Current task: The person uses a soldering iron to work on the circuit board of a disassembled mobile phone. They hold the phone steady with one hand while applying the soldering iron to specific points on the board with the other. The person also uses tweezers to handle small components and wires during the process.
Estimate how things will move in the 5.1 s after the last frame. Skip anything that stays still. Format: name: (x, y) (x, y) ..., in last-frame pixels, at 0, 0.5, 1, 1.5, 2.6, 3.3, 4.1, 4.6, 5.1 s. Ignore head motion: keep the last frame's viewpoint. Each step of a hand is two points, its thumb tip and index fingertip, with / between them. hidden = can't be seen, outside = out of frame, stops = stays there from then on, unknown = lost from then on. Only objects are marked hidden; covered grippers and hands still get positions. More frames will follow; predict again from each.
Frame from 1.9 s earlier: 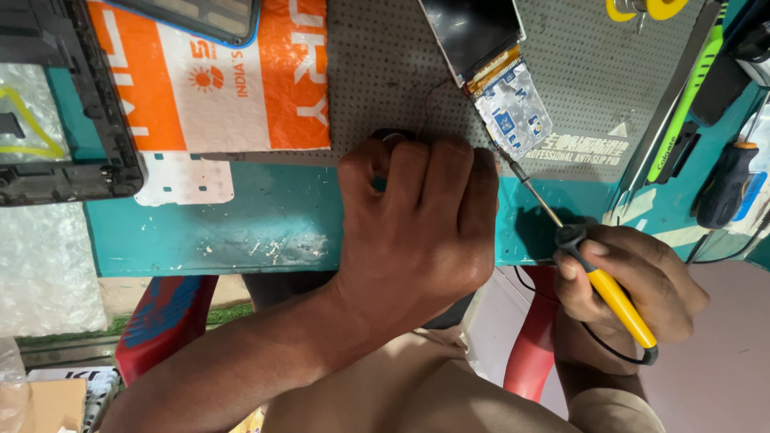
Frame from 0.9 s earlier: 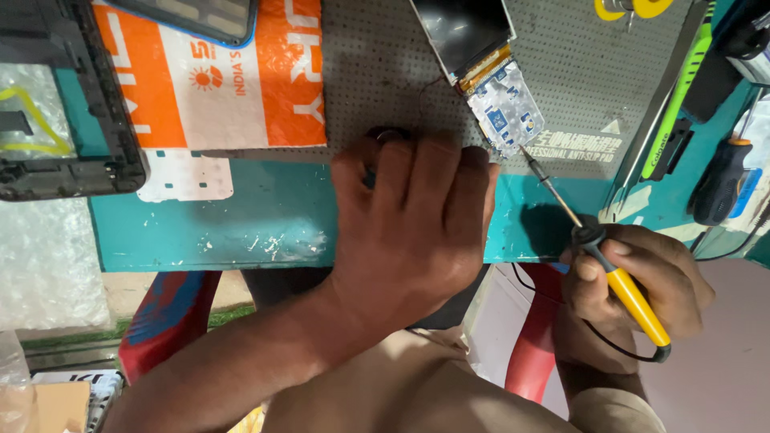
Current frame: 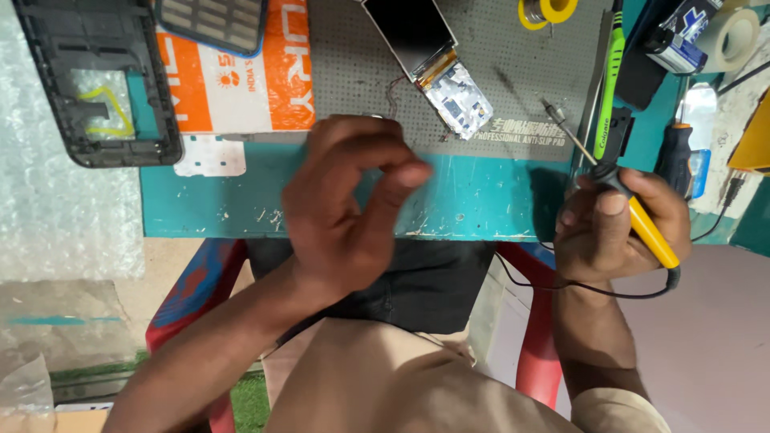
yellow-handled soldering iron: (612, 184) (660, 209) (566, 268) (528, 290) (564, 148) (602, 107) (605, 100) stops
left hand: (421, 161)/(407, 155) (353, 156)/(371, 147) (397, 259)/(394, 250) (420, 296)/(410, 291) (424, 193)/(438, 182) (445, 176)/(474, 165) stops
right hand: (617, 200)/(628, 184) (692, 240)/(679, 198) (561, 264)/(564, 251) (521, 293)/(530, 279) (560, 155)/(580, 140) (591, 121)/(622, 102) (591, 113)/(626, 90) stops

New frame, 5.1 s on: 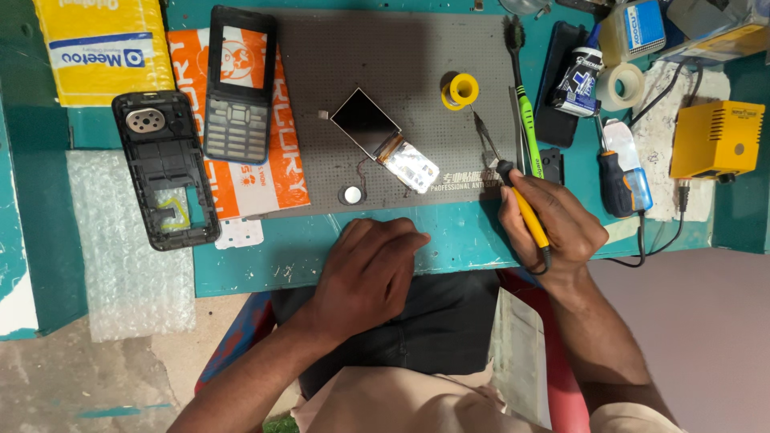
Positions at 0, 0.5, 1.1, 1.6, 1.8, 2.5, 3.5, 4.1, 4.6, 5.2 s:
yellow-handled soldering iron: (509, 178) (508, 173) (514, 167) (506, 169) (506, 170) (508, 168) (506, 167) (505, 167) (501, 174) (544, 185)
right hand: (506, 189)/(518, 172) (506, 185)/(518, 168) (512, 180)/(527, 165) (504, 182)/(518, 165) (503, 182)/(517, 164) (505, 181)/(519, 163) (503, 181)/(518, 162) (500, 182)/(514, 163) (503, 188)/(516, 167) (570, 198)/(562, 183)

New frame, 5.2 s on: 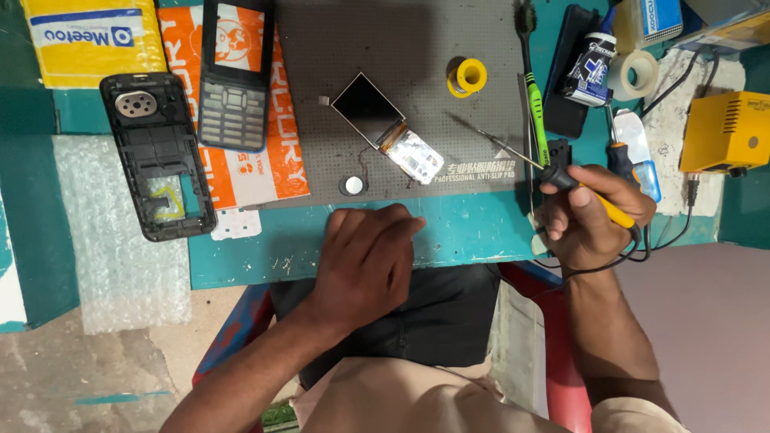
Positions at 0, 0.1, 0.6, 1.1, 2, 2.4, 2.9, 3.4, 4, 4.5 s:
yellow-handled soldering iron: (556, 177) (556, 179) (515, 234) (497, 249) (495, 248) stops
left hand: (404, 235)/(414, 221) (404, 233)/(412, 219) (400, 213)/(393, 196) (394, 188)/(381, 180) (391, 210)/(379, 185) stops
right hand: (583, 191)/(574, 176) (584, 197)/(577, 179) (527, 244)/(537, 229) (504, 265)/(512, 249) (502, 265)/(508, 247) (497, 262)/(501, 246) (487, 261)/(487, 246) (487, 260)/(488, 248) stops

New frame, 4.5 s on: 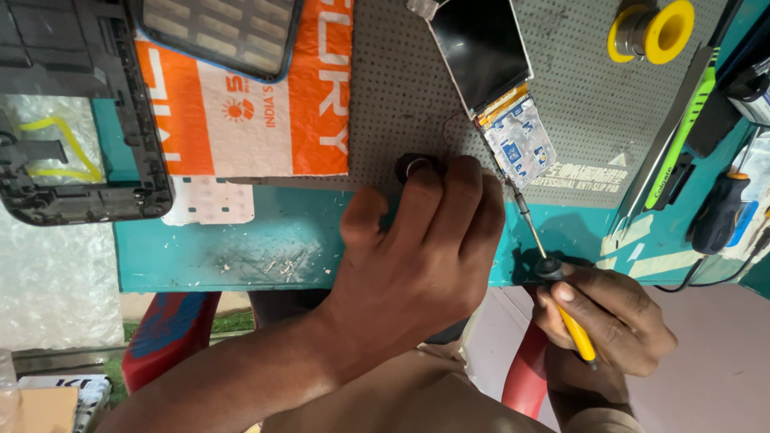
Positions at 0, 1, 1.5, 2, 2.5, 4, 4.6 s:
yellow-handled soldering iron: (550, 271) (548, 273) (553, 270) (552, 270) (554, 269) (641, 259) (641, 197)
right hand: (544, 285)/(559, 282) (544, 285)/(560, 282) (553, 283)/(570, 281) (551, 291)/(570, 280) (554, 289)/(571, 280) (629, 281)/(649, 270) (633, 231)/(657, 213)

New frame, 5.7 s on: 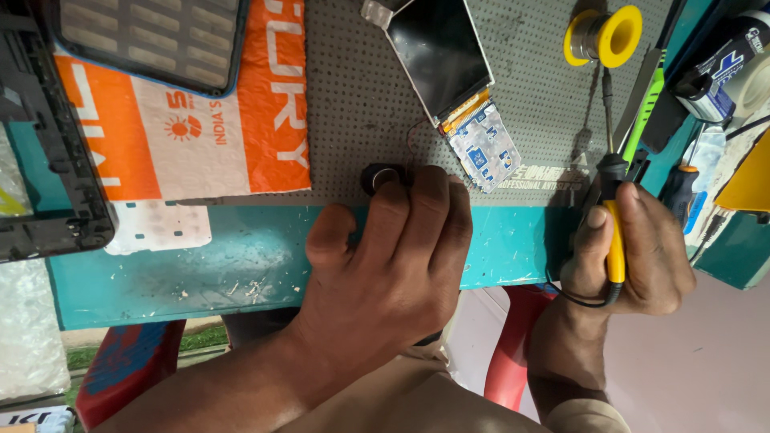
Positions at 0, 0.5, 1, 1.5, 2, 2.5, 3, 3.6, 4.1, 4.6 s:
yellow-handled soldering iron: (612, 174) (620, 173) (625, 175) (627, 173) (629, 172) (623, 179) (618, 195) (601, 180) (604, 177) (599, 180)
right hand: (607, 207)/(631, 186) (609, 211)/(635, 188) (614, 220)/(633, 197) (616, 217)/(637, 194) (616, 213)/(644, 190) (611, 214)/(636, 194) (589, 229)/(612, 216) (582, 208)/(605, 197) (583, 204)/(600, 198) (569, 206)/(581, 195)

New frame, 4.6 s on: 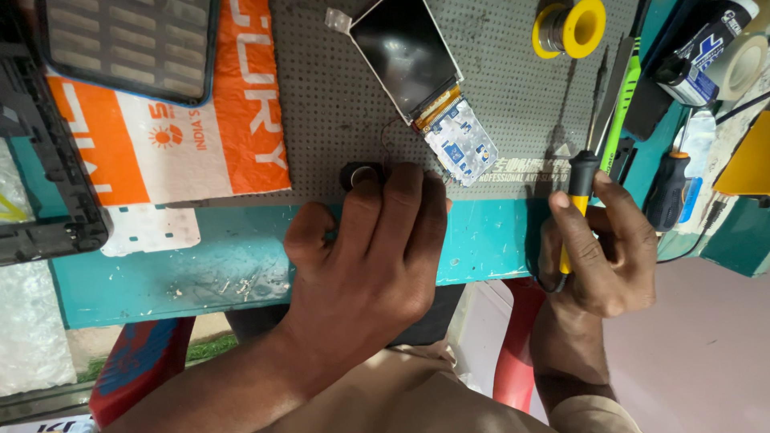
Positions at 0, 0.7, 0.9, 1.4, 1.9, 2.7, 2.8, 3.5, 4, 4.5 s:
yellow-handled soldering iron: (584, 172) (580, 171) (583, 170) (586, 169) (586, 168) (585, 167) (585, 167) (585, 161) (583, 156) (586, 163)
left hand: (421, 213)/(418, 179) (420, 211)/(417, 177) (420, 211)/(419, 178) (425, 213)/(419, 180) (425, 215)/(421, 180) (422, 214)/(421, 179) (422, 217)/(421, 182) (425, 213)/(422, 176) (425, 210)/(426, 183) (436, 209)/(433, 184)
right hand: (557, 199)/(566, 187) (568, 197)/(597, 182) (572, 199)/(603, 181) (579, 198)/(611, 182) (578, 197)/(610, 181) (577, 198)/(609, 180) (577, 198)/(609, 180) (575, 191)/(607, 175) (574, 185)/(605, 168) (574, 191)/(608, 175)

